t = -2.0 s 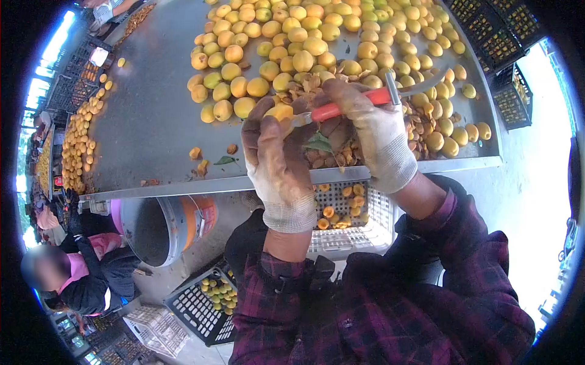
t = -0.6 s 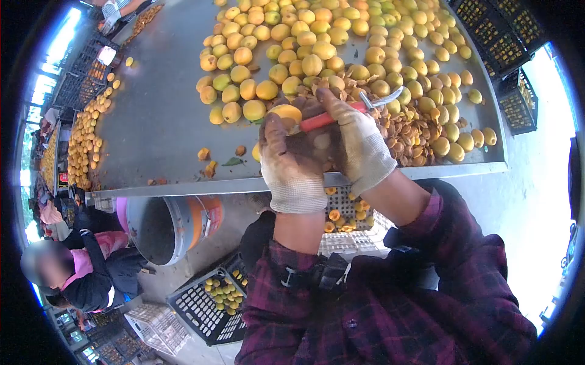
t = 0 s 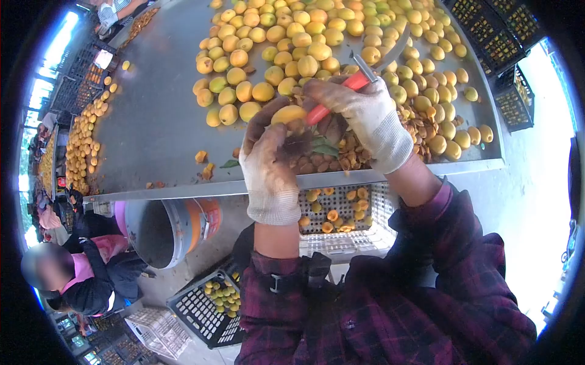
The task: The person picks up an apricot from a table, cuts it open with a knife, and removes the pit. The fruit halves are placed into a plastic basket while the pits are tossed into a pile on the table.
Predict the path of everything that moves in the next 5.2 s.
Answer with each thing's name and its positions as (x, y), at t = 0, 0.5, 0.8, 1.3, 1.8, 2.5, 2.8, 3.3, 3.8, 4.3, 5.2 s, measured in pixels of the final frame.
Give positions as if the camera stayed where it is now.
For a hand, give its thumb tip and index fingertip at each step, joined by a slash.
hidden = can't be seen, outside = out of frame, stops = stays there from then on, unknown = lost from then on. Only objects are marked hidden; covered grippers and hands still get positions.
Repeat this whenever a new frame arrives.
red-handled curved knife: (356, 81) (362, 94) (360, 104) (349, 104) (320, 120) (298, 134) (293, 142) (308, 114) (270, 107) (308, 88) (333, 124)
yellow-orange apricot: (289, 119) (274, 121) (273, 123) (273, 126) (290, 137) (290, 169) (286, 172) (311, 194) hidden hidden hidden
small yellow apricot: hidden hidden hidden hidden hidden (275, 110) (275, 110) (275, 110) (275, 112) (274, 115) (281, 139)
left hand: (280, 124)/(282, 103) (277, 124)/(269, 109) (269, 127)/(265, 109) (254, 126)/(269, 112) (275, 136)/(287, 127) (269, 153)/(290, 159) (267, 159)/(284, 160) (305, 181)/(306, 174) (321, 190)/(309, 175) (270, 149)/(258, 115) (290, 148)/(275, 126)
right hand: (316, 90)/(310, 89) (317, 88)/(314, 95) (315, 94)/(312, 98) (318, 94)/(304, 101) (310, 129)/(306, 112) (290, 152)/(291, 142) (282, 165)/(290, 157) (311, 121)/(312, 103) (273, 123)/(280, 100) (292, 123)/(280, 111) (329, 139)/(329, 126)

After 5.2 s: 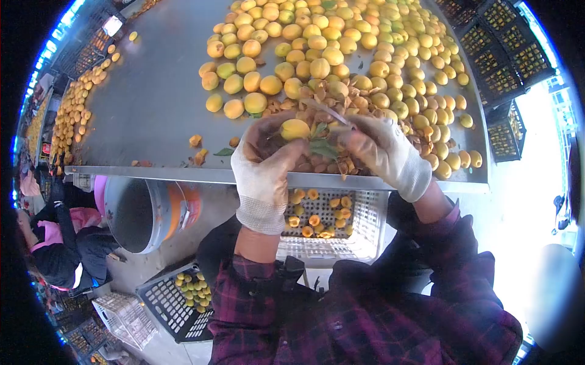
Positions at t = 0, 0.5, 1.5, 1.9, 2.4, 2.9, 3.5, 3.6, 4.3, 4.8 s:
red-handled curved knife: (347, 124) (332, 145) (308, 152) (293, 153) (328, 120) (345, 152) (326, 147) (374, 102) (387, 133) (368, 122)
small yellow apricot: (294, 130) (281, 139) (271, 133) (280, 139) (305, 146) (286, 144) (308, 148) (311, 148) (297, 141) (285, 146)
left hand: (301, 141)/(289, 117) (287, 156)/(276, 127) (281, 135)/(273, 121) (284, 145)/(279, 123) (311, 156)/(300, 118) (286, 150)/(283, 117) (311, 154)/(308, 130) (313, 155)/(311, 127) (303, 150)/(299, 121) (297, 153)/(290, 125)
right hand: (343, 137)/(341, 127) (334, 157)/(335, 155) (301, 165)/(308, 157) (302, 165)/(292, 184) (311, 147)/(311, 136) (335, 168)/(331, 147) (318, 153)/(319, 134) (346, 98)/(351, 103) (338, 128)/(332, 123) (323, 118)/(318, 117)

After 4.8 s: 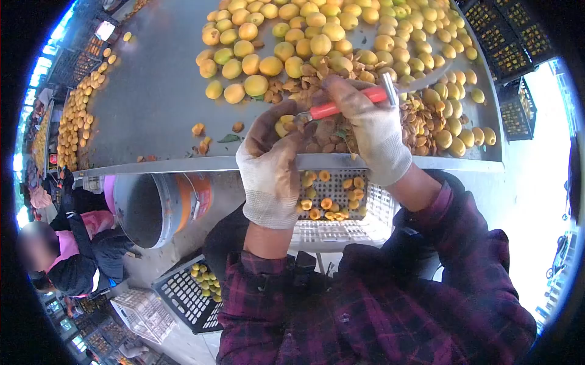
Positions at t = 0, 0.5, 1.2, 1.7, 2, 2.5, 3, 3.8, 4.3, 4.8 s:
red-handled curved knife: (375, 95) (361, 96) (351, 104) (371, 89) (330, 156) (359, 90) (354, 34) (296, 75) (350, 42) (361, 45)
small yellow apricot: (286, 126) (304, 134) (314, 135) (300, 130) (304, 144) (316, 161) hidden hidden hidden hidden
left hand: (300, 133)/(290, 104) (313, 146)/(311, 115) (311, 147)/(319, 113) (309, 139)/(304, 113) (322, 150)/(318, 121) (327, 174)/(330, 143) (351, 189)/(348, 157) (355, 189)/(352, 160) (364, 178)/(360, 150) (362, 161)/(356, 131)
right hand: (324, 93)/(320, 92) (340, 81)/(335, 99) (335, 83)/(336, 105) (328, 87)/(321, 87) (328, 151)/(304, 138) (325, 108)/(319, 109) (343, 43)/(357, 36) (298, 101)/(300, 80) (342, 60)/(351, 46) (354, 65)/(355, 58)

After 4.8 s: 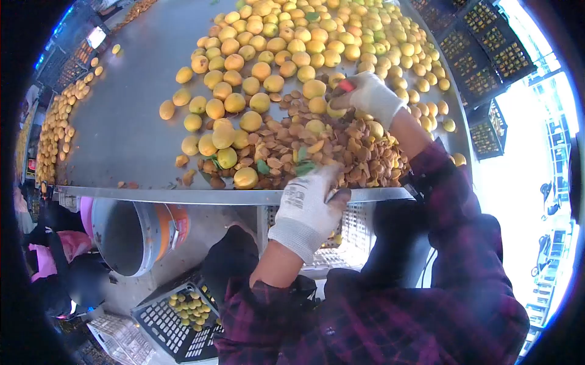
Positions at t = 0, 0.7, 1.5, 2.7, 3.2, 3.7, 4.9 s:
red-handled curved knife: (345, 86) (339, 125) (329, 166) (309, 162) (288, 160) (320, 166) (319, 171)
large yellow-green apricot: (336, 108) (281, 153) (275, 170) (277, 144) (277, 149) (238, 145) (260, 143)
left hand: (345, 197)/(339, 169) (298, 170)/(279, 132) (286, 187)/(276, 147) (288, 134)/(284, 127) (262, 143)/(275, 143) (217, 135)/(238, 127) (239, 136)/(266, 133)
right hand: (337, 105)/(337, 97) (337, 136)/(330, 126) (334, 178)/(326, 179) (302, 177)/(301, 176) (296, 169)/(284, 196) (314, 184)/(321, 186) (320, 187)/(318, 179)

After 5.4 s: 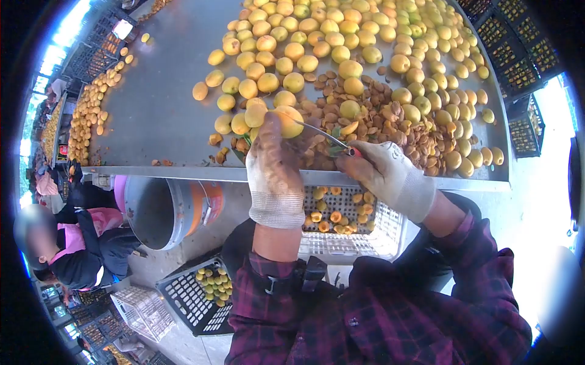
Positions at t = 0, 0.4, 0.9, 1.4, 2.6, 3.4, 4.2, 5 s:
red-handled curved knife: (347, 149) (327, 158) (321, 150) (316, 147) (377, 132) (434, 124) (382, 114) (419, 94)
large yellow-green apricot: (286, 122) (285, 128) (277, 129) (300, 129) (348, 160) (349, 156) hidden (345, 152)
left hand: (276, 120)/(288, 111) (268, 119)/(286, 114) (268, 130)/(280, 117) (298, 148)/(299, 141) (359, 179)/(346, 129) (362, 163)/(360, 149) (368, 175)/(360, 162) (367, 165)/(355, 144)
right hand: (341, 163)/(350, 166) (318, 173)/(329, 161) (314, 164)/(326, 152) (320, 146)/(315, 191) (361, 149)/(346, 143) (410, 108)/(397, 152) (348, 115)/(348, 136) (402, 78)/(393, 117)

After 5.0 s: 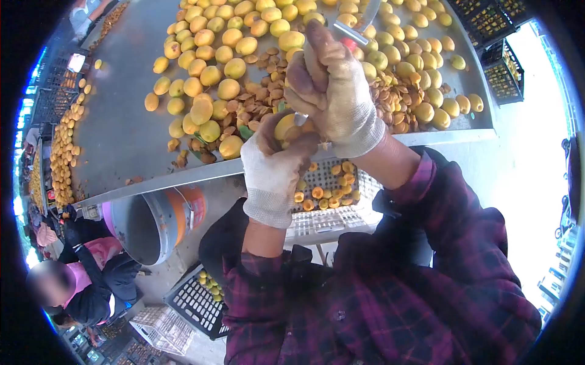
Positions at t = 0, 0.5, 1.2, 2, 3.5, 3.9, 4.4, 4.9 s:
red-handled curved knife: (347, 42) (321, 50) (349, 37) (290, 20) (307, 125) (309, 133) (279, 127) (252, 130)
greenish-yellow apricot: (294, 56) (294, 56) (294, 56) (271, 47) (245, 143) (246, 146) (229, 115) (238, 131)
left hand: (313, 136)/(299, 116) (310, 135)/(292, 111) (261, 103)/(286, 106) (282, 137)/(278, 112) (260, 162)/(241, 109) (261, 164)/(242, 112) (226, 111)/(228, 88) (238, 119)/(235, 106)
right hand: (321, 30)/(323, 76) (294, 42)/(306, 80) (334, 29)/(343, 58) (277, 52)/(285, 44) (305, 143)/(315, 127) (309, 153)/(317, 136) (270, 146)/(280, 140) (255, 155)/(259, 166)

